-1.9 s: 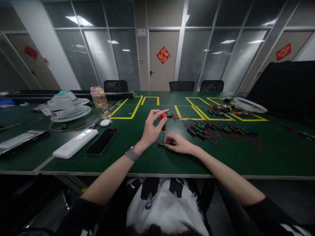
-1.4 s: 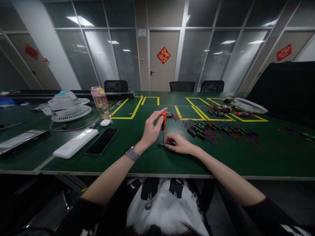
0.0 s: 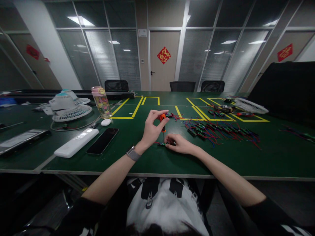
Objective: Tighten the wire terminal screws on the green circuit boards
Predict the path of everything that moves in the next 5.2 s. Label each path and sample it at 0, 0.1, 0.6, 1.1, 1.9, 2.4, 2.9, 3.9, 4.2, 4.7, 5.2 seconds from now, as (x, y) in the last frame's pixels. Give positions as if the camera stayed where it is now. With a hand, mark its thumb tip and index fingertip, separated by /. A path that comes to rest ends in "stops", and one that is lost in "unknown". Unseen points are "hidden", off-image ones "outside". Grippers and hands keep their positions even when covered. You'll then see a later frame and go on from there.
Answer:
left hand: (167, 118)/(168, 111) (164, 116)/(168, 109) (162, 116)/(169, 109) (162, 115)/(168, 109) (166, 118)/(168, 110) (162, 116)/(168, 108) (163, 116)/(168, 107) (166, 118)/(167, 110) (162, 116)/(166, 106) (161, 115)/(166, 108) (165, 117)/(167, 110)

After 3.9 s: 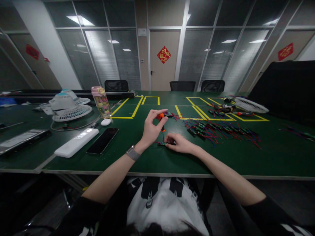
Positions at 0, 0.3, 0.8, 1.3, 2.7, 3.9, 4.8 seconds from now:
left hand: (166, 117)/(167, 110) (162, 115)/(166, 106) (161, 115)/(166, 108) (165, 117)/(167, 109) (166, 118)/(168, 111) (166, 117)/(167, 110) (169, 124)/(174, 111)

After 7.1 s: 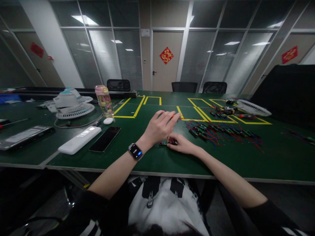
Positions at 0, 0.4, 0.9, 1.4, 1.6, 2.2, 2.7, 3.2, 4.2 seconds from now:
orange and black screwdriver: (169, 132) (171, 131) (172, 128) (172, 129) (172, 129) (172, 128) (170, 134) (171, 132) (168, 125)
left hand: (173, 124)/(180, 114) (179, 129)/(180, 120) (178, 126)/(178, 117) (178, 128)/(180, 121) (175, 124)/(182, 116) (177, 124)/(179, 117) (174, 124)/(181, 117) (175, 124)/(181, 118) (169, 116)/(176, 113)

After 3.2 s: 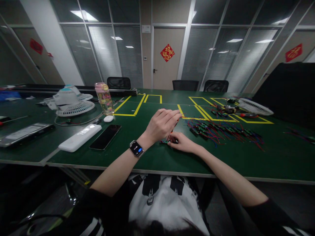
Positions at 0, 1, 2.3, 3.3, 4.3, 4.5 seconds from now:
orange and black screwdriver: (171, 130) (169, 123) (168, 123) (168, 124) stops
left hand: (176, 122)/(182, 116) (170, 113)/(177, 111) (169, 114)/(176, 107) (173, 119)/(174, 110) (174, 119)/(177, 113) (174, 120)/(179, 112)

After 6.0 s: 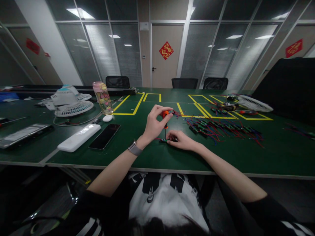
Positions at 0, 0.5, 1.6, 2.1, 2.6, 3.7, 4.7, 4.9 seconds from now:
left hand: (172, 114)/(173, 109) (171, 114)/(173, 110) (166, 111)/(173, 104) (169, 116)/(170, 109) (168, 118)/(172, 109) (171, 121)/(173, 112) (169, 118)/(174, 111) (172, 120)/(174, 111)

